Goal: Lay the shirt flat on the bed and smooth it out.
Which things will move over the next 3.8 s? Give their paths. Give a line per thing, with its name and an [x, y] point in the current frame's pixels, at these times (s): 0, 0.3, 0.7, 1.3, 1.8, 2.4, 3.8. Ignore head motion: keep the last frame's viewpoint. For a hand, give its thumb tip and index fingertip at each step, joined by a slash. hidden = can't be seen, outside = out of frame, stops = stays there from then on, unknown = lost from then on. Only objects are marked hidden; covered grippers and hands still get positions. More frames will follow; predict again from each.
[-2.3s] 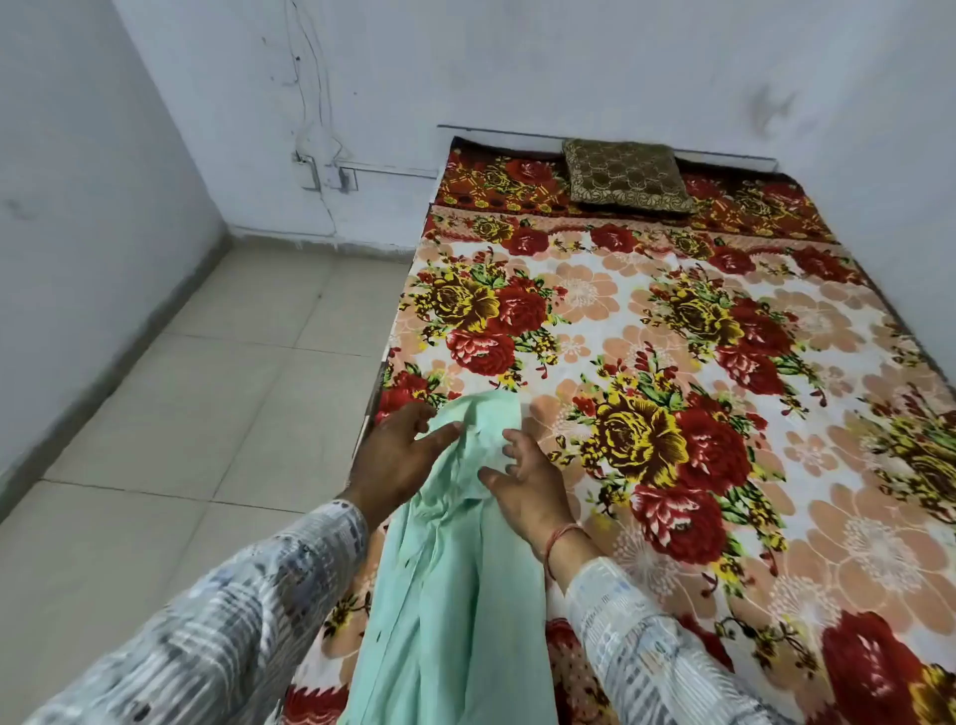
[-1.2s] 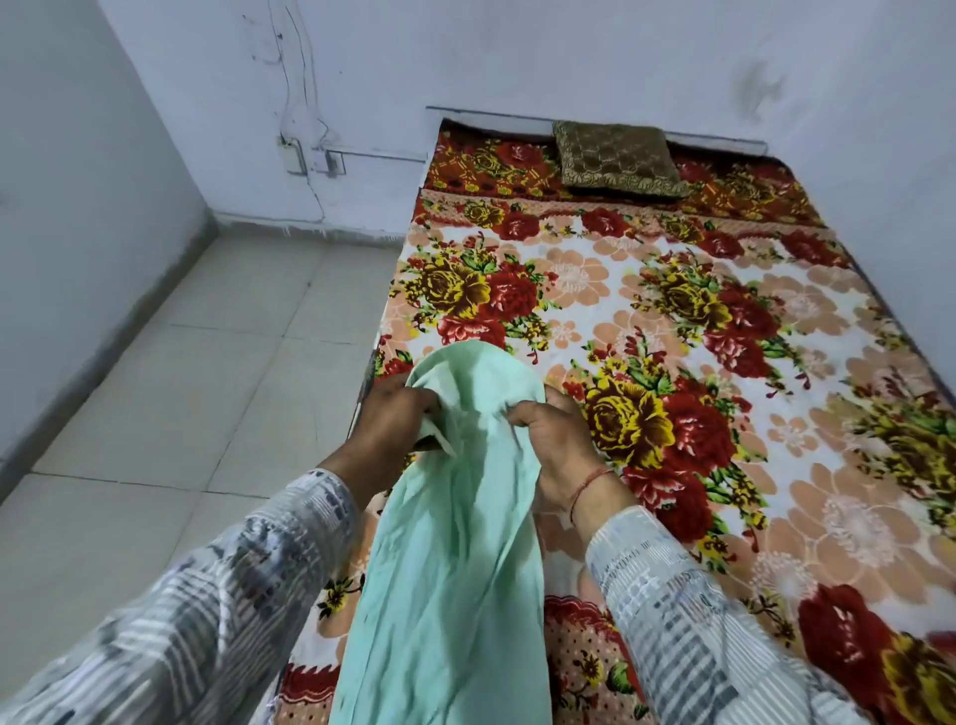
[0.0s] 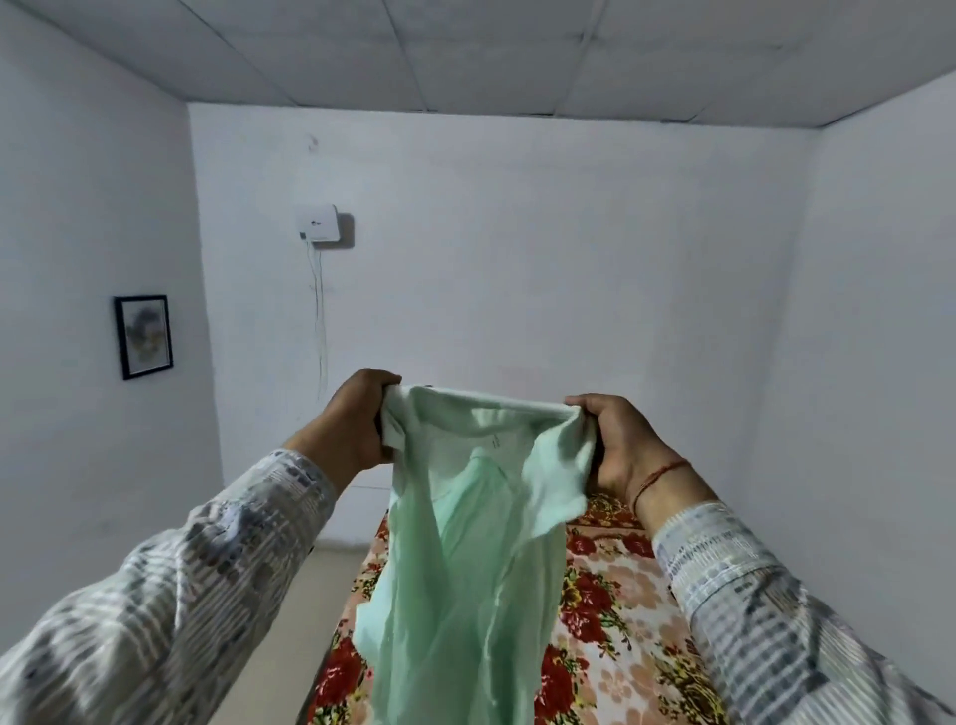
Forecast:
mint green button-up shirt: [471, 561] [483, 547] [469, 547] [433, 549] [436, 581] [486, 642] outside
left hand: [402, 382]/[417, 394] [426, 349]/[469, 377] [461, 427]/[488, 410] [423, 371]/[443, 370] [392, 368]/[407, 360] [384, 434]/[409, 432] [443, 447]/[455, 458]
right hand: [565, 405]/[559, 417] [537, 390]/[502, 407] [501, 431]/[490, 419] [521, 416]/[513, 408] [536, 450]/[529, 453] [541, 432]/[571, 462] [557, 468]/[589, 500]

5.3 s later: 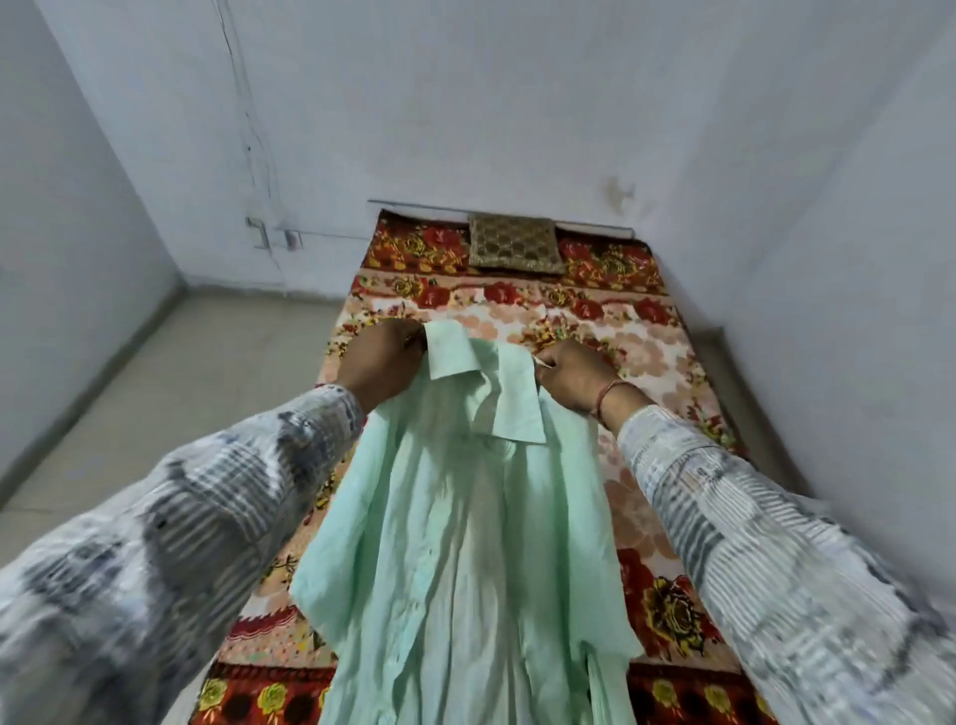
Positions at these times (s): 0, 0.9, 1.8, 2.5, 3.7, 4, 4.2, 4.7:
mint green button-up shirt: [471, 546] [485, 533] [503, 539] [511, 552] [497, 565] [497, 571] [498, 579] [504, 581]
left hand: [417, 339]/[423, 349] [486, 461]/[482, 449] [509, 464]/[497, 463] [519, 487]/[515, 505] [516, 611]/[516, 612] [548, 679]/[537, 677] [539, 697]/[524, 693] [536, 685]/[512, 683]
right hand: [526, 366]/[548, 391] [539, 454]/[541, 455] [576, 458]/[584, 440] [591, 550]/[603, 552] [613, 618]/[600, 621] [606, 699]/[613, 707] [642, 724]/[644, 714] [632, 688]/[656, 688]

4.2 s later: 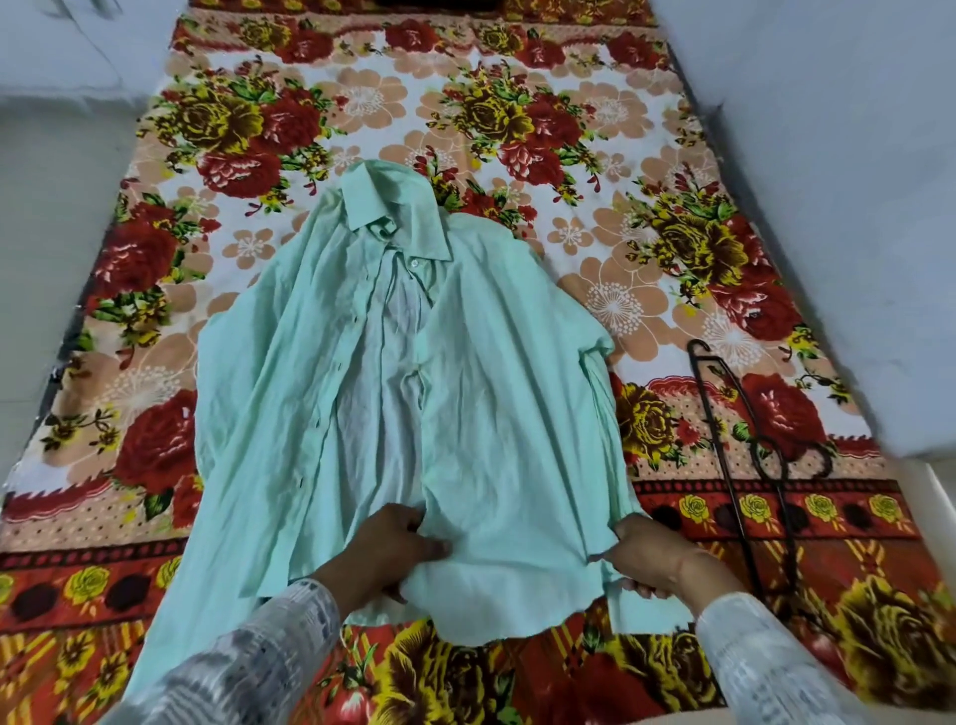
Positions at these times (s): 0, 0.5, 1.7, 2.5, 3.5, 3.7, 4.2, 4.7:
mint green button-up shirt: [406, 411] [411, 412] [406, 391] [389, 379] [388, 384] [393, 377] [390, 388] [378, 419]
left hand: [462, 549]/[444, 545] [459, 534]/[424, 536] [309, 460]/[308, 455] [156, 417]/[164, 417] [13, 302]/[22, 273] [161, 341]/[138, 309] [276, 490]/[292, 446] [150, 571]/[192, 530]
right hand: [604, 558]/[607, 544] [592, 519]/[623, 515] [287, 432]/[294, 453] [398, 389]/[396, 400] [376, 471]/[369, 439] [365, 454]/[365, 422] [347, 466]/[354, 426] [326, 501]/[347, 476]

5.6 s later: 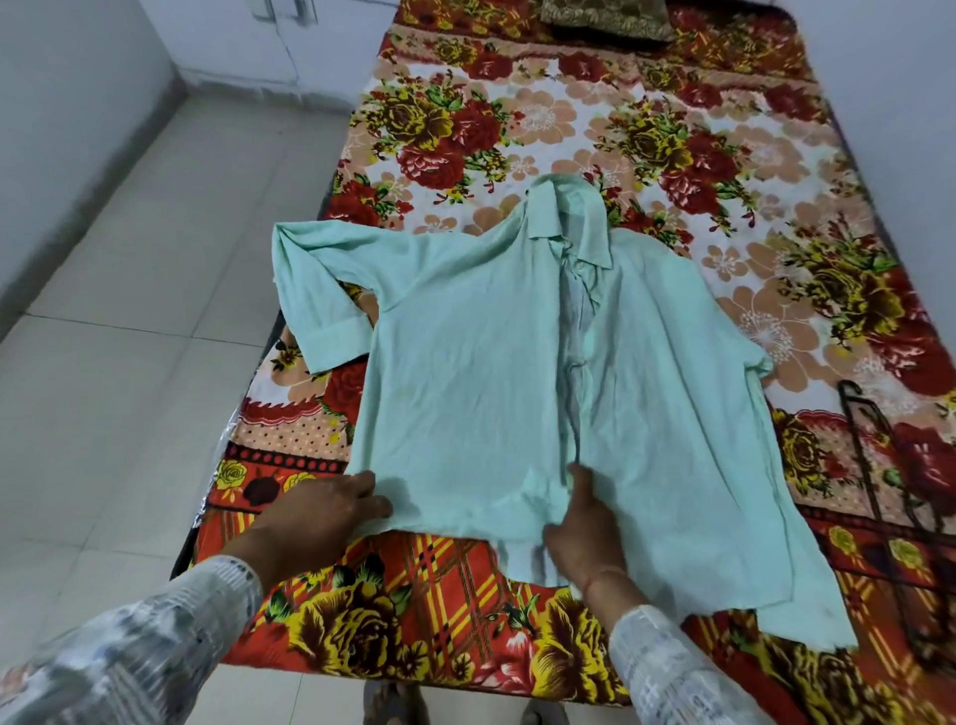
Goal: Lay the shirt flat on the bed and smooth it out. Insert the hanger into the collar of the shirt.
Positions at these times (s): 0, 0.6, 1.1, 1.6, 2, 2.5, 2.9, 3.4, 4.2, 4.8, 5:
mint green button-up shirt: [565, 389] [560, 389] [559, 391] [566, 394] [573, 375] [570, 366] [564, 368] [564, 365] [568, 372] [567, 380] [568, 388]
left hand: [344, 533]/[389, 509] [442, 554]/[440, 512] [501, 431]/[480, 438] [561, 313]/[560, 306] [575, 279]/[568, 266] [574, 247]/[571, 256] [572, 266]/[556, 267] [559, 233]/[558, 247] [566, 281]/[548, 275] [557, 332]/[543, 323] [573, 359]/[559, 346]
right hand: [562, 521]/[575, 460] [520, 518]/[509, 477] [541, 432]/[549, 448] [563, 447]/[562, 444] [600, 288]/[597, 293] [593, 240]/[594, 250] [582, 268]/[590, 280] [585, 279]/[582, 288] [593, 305]/[592, 311] [590, 344]/[588, 348] [582, 363]/[586, 357]

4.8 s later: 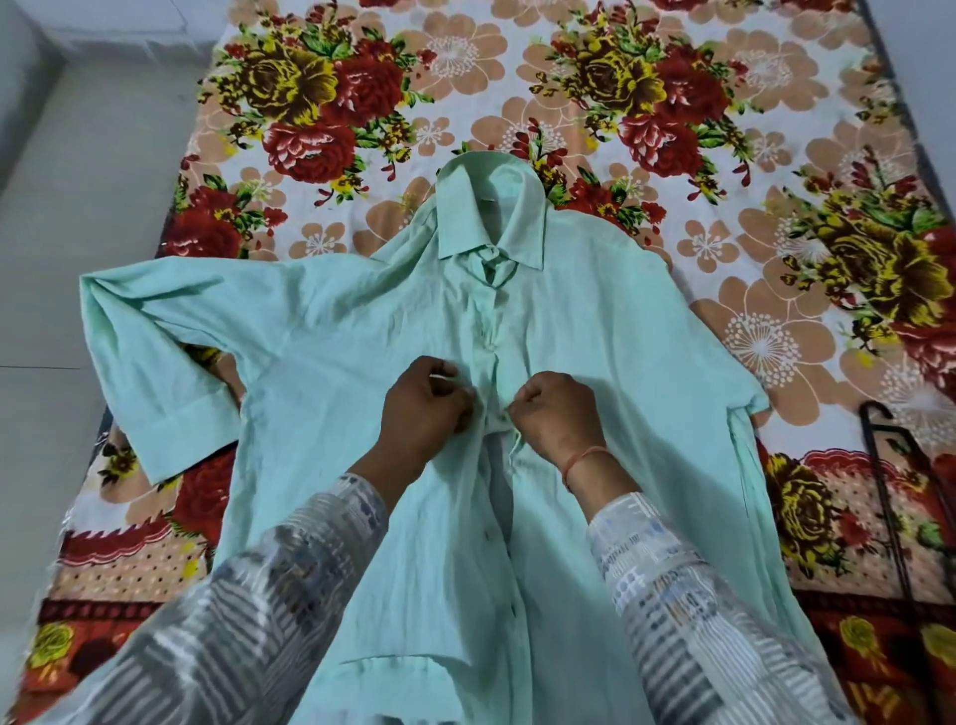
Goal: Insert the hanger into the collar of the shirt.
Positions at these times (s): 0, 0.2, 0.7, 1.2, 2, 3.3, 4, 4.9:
mint green button-up shirt: [490, 456] [492, 467] [493, 472] [494, 457] [542, 439] [537, 414] [482, 369] [471, 353]
black plastic hanger: [914, 516] [914, 516] [914, 516] [914, 516] [914, 516] [603, 243] [609, 127] [534, 241]
left hand: [470, 393]/[452, 380] [493, 433]/[471, 418] [501, 500]/[471, 481] [514, 521]/[501, 519] [779, 425]/[756, 423] [596, 202]/[605, 184] [445, 195]/[435, 188] [377, 147]/[365, 144]
right hand: [517, 405]/[514, 411] [509, 431]/[516, 418] [513, 448]/[522, 456] [505, 460]/[505, 469] [792, 408]/[788, 411] [671, 246]/[654, 254] [611, 110]/[607, 100] [535, 195]/[528, 196]

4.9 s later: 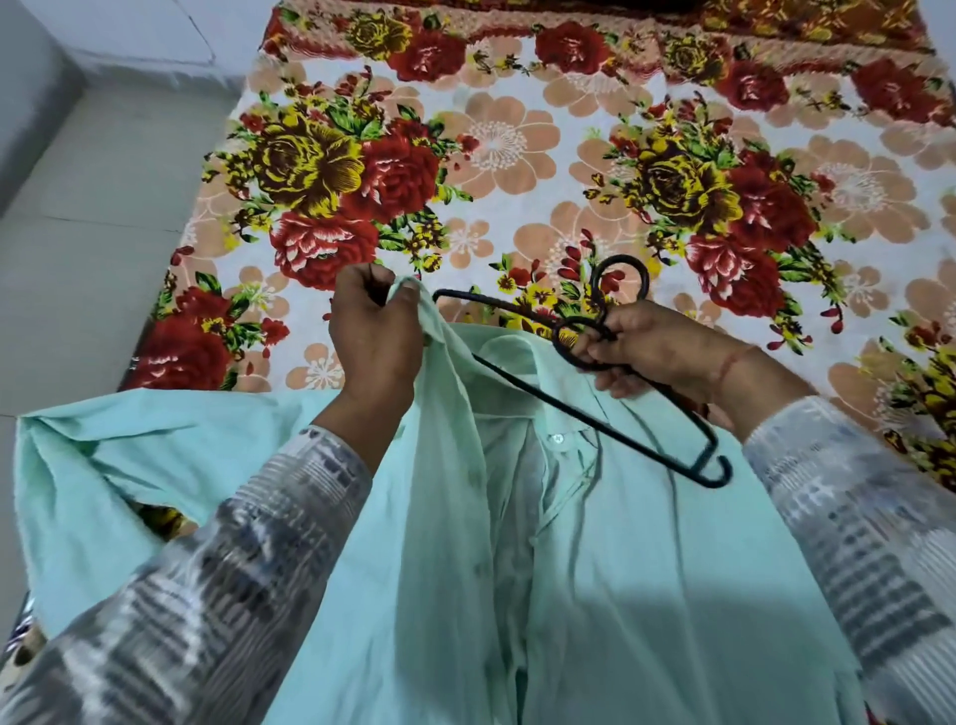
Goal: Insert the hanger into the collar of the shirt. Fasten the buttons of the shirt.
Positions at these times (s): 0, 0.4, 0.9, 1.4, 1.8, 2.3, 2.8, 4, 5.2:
mint green button-up shirt: [500, 561] [500, 573] [490, 594] [468, 617] [468, 632] [465, 611] [458, 591] [509, 565] [503, 569]
black plastic hanger: [575, 366] [584, 381] [580, 401] [511, 415] [519, 416] [464, 407] [430, 390] [502, 320] [532, 327]
left hand: [404, 284]/[389, 283] [448, 306]/[431, 295] [429, 308]/[419, 301] [440, 325]/[425, 317] [460, 327]/[446, 313] [455, 302]/[445, 331] [390, 280]/[398, 316] [483, 266]/[483, 307] [519, 432]/[505, 397]
right hand: [592, 348]/[584, 351] [612, 356]/[608, 367] [595, 376]/[612, 383] [553, 392]/[557, 396] [530, 382]/[531, 393] [462, 370]/[459, 381] [579, 425]/[574, 420] [553, 358]/[557, 363] [565, 393]/[561, 388]

